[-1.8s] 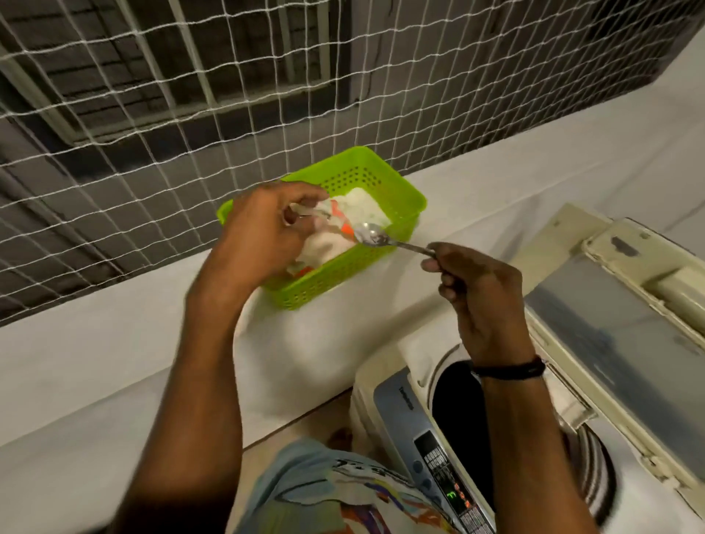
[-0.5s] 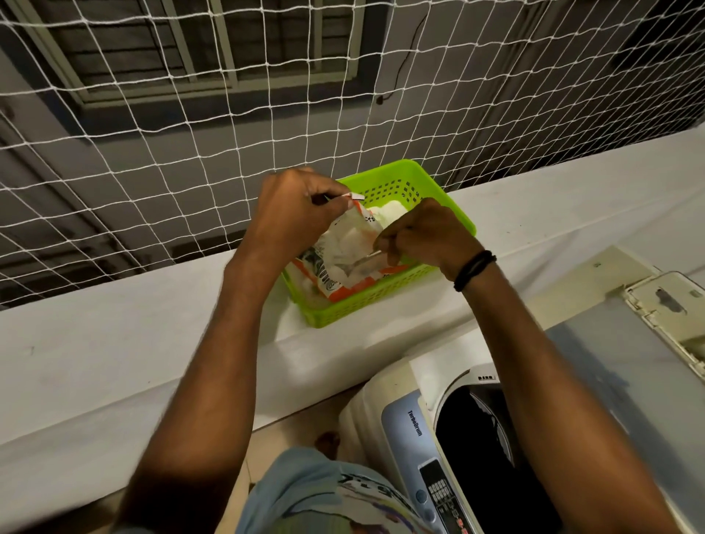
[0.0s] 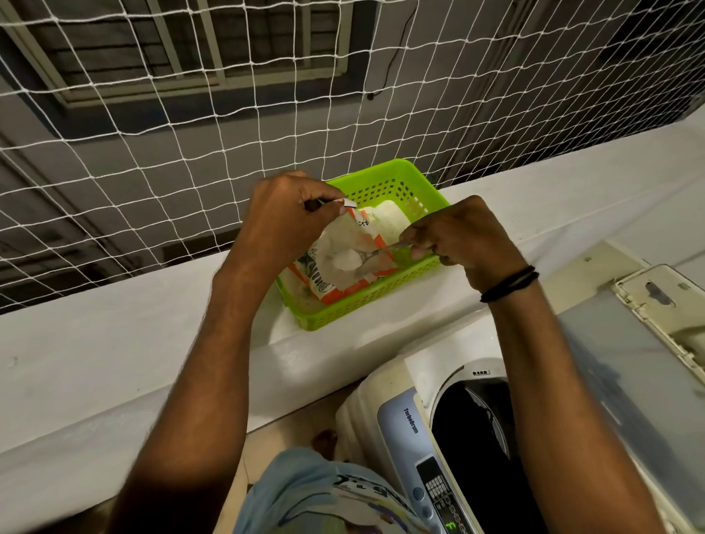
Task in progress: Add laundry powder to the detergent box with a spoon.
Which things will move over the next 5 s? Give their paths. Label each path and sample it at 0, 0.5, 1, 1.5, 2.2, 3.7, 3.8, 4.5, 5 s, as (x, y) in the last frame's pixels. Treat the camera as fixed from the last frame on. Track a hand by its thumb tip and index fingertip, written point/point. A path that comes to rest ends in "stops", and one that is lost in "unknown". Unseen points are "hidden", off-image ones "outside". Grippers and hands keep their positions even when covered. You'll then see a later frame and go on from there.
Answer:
metal spoon: (377, 251) (408, 262) (541, 329) (644, 449) (591, 451) (396, 261) (390, 258) (358, 268) (375, 255)
white and orange laundry powder bag: (342, 255) (346, 258) (331, 245) (331, 245) (331, 245) (331, 245) (331, 245) (335, 257) (346, 256)
left hand: (340, 202)/(344, 193) (337, 230)/(357, 212) (491, 267)/(516, 249) (577, 387)/(597, 381) (534, 431)/(546, 402) (318, 226)/(324, 207) (320, 231)/(325, 212) (319, 231)/(319, 214) (319, 224)/(319, 209)
right hand: (416, 238)/(406, 240) (451, 259)/(444, 259) (601, 355)/(591, 350) (678, 483)/(675, 479) (601, 479)/(602, 462) (417, 265)/(410, 266) (405, 257)/(402, 253) (382, 249)/(375, 260) (415, 236)/(411, 243)

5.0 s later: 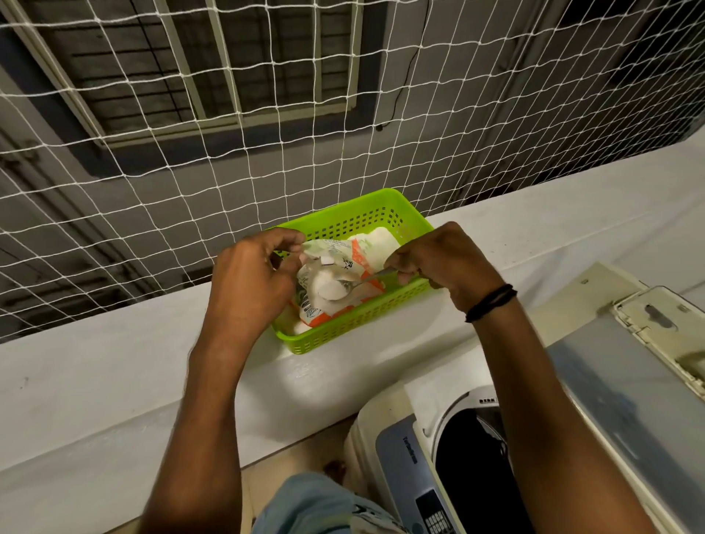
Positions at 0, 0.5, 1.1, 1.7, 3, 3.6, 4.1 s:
metal spoon: (359, 280) (409, 283) (645, 431) (621, 483) (604, 424) (422, 306) (349, 287)
left hand: (303, 251)/(304, 237) (333, 225)/(338, 210) (548, 334)/(562, 327) (546, 444)/(556, 430) (530, 377)/(535, 350) (346, 280)/(351, 261) (290, 274)/(290, 255)
right hand: (397, 260)/(394, 268) (452, 281)/(443, 281) (683, 469)/(669, 463) (627, 511)/(616, 502) (613, 461)/(607, 449) (455, 303)/(441, 300) (367, 272)/(365, 278)

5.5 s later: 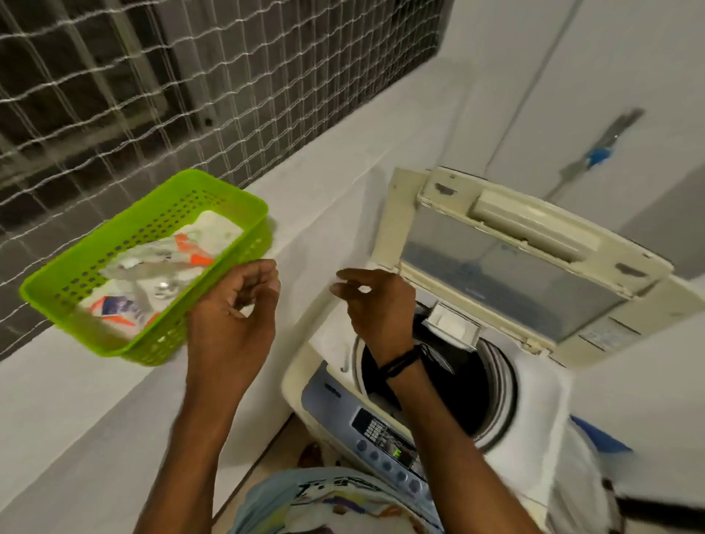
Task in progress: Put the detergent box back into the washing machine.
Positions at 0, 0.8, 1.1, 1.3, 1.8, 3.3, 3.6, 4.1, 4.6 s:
left hand: (269, 280)/(272, 264) (422, 344)/(423, 345) (441, 324)/(434, 331) (443, 322)/(441, 329) (441, 324)/(441, 327) (443, 316)/(438, 320) stops
right hand: (337, 286)/(339, 277) (472, 358)/(480, 363) (466, 343)/(468, 354) (466, 339)/(476, 349) (462, 342)/(471, 346) (466, 339)/(473, 331) (467, 335)/(475, 330) stops

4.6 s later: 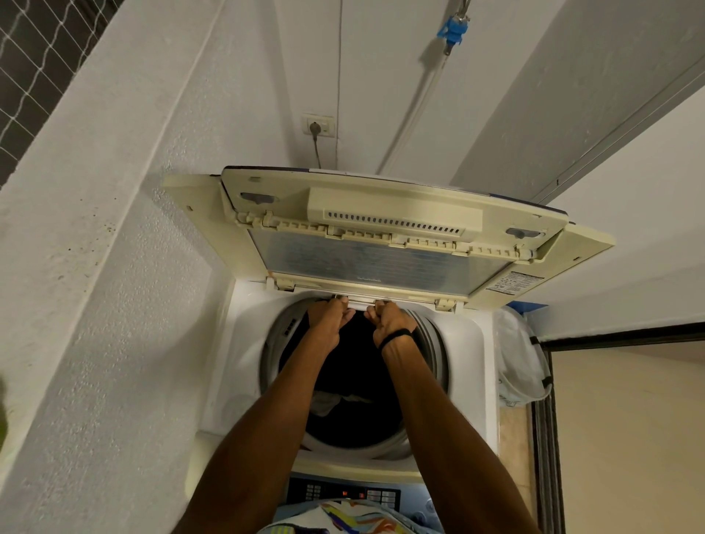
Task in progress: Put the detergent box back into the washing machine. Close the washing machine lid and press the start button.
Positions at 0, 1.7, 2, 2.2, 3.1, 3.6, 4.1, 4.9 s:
white detergent box: (359, 302) (357, 301) (358, 301) (359, 302) (367, 336) (367, 336) hidden hidden
washing machine lid: (384, 237) (384, 237) (384, 237) (384, 237) (380, 230) (372, 291) (361, 372) (357, 368)
left hand: (345, 300)/(345, 303) (347, 301)/(348, 302) (349, 304)/(350, 304) (349, 303)/(350, 303) (352, 192)/(324, 166) (370, 336)/(312, 307) (339, 514)/(301, 469) (335, 489)/(304, 472)
right hand: (375, 311)/(380, 308) (379, 306)/(378, 300) (377, 309)/(380, 305) (374, 307)/(373, 306) (442, 212)/(468, 185) (405, 331)/(441, 312) (370, 500)/(399, 472) (373, 478)/(372, 470)

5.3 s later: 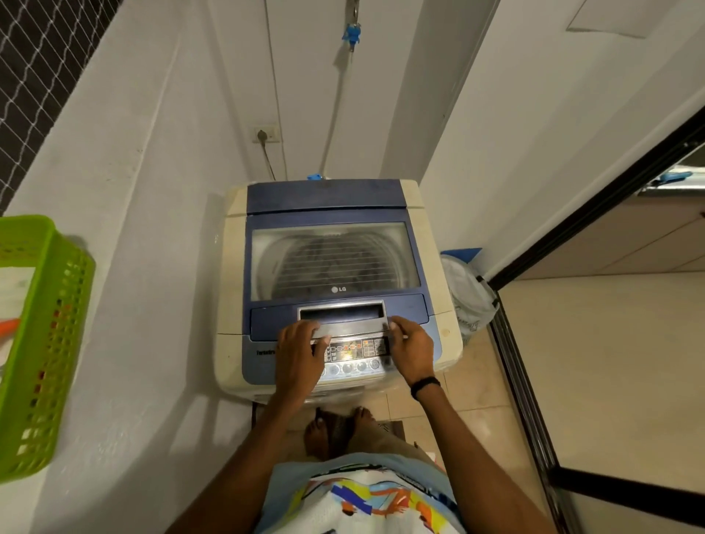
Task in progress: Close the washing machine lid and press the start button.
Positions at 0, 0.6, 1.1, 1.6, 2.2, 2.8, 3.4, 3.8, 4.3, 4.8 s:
left hand: (327, 341)/(319, 332) (342, 367)/(341, 354) (347, 375)/(343, 359) (339, 361)/(333, 347) (330, 367)/(324, 353) (326, 366)/(321, 350) (314, 374)/(310, 358) (314, 377)/(308, 358) (320, 379)/(314, 360) (321, 382)/(319, 365)
right hand: (397, 325)/(391, 325) (406, 385)/(404, 362) (402, 389)/(412, 349) (390, 399)/(391, 355) (386, 389)/(388, 358) (395, 377)/(388, 357) (393, 393)/(389, 355) (389, 380)/(388, 363) (387, 390)/(392, 353) (389, 394)/(390, 356)

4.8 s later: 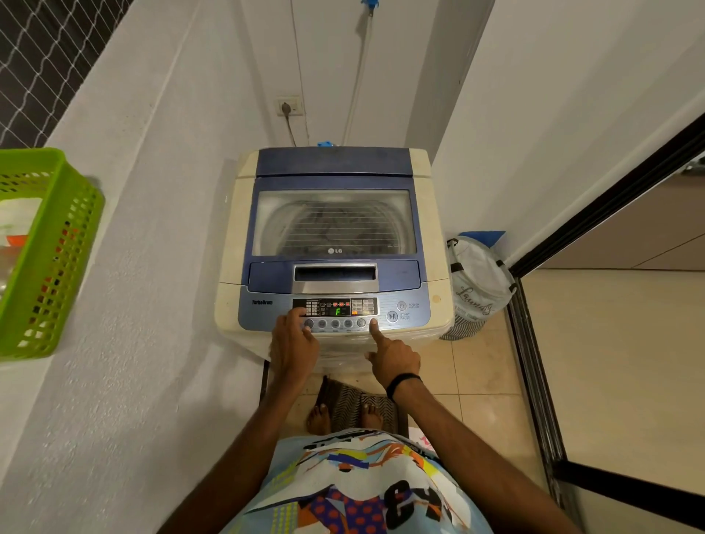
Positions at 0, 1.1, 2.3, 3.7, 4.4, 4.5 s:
left hand: (305, 330)/(305, 315) (305, 329)/(303, 312) (307, 325)/(304, 309) (314, 320)/(314, 303) (326, 321)/(326, 303) (326, 321)/(325, 304)
right hand: (371, 350)/(376, 315) (375, 345)/(376, 316) (365, 349)/(375, 315) (391, 344)/(404, 306) (407, 360)/(398, 310) (407, 360)/(397, 311)

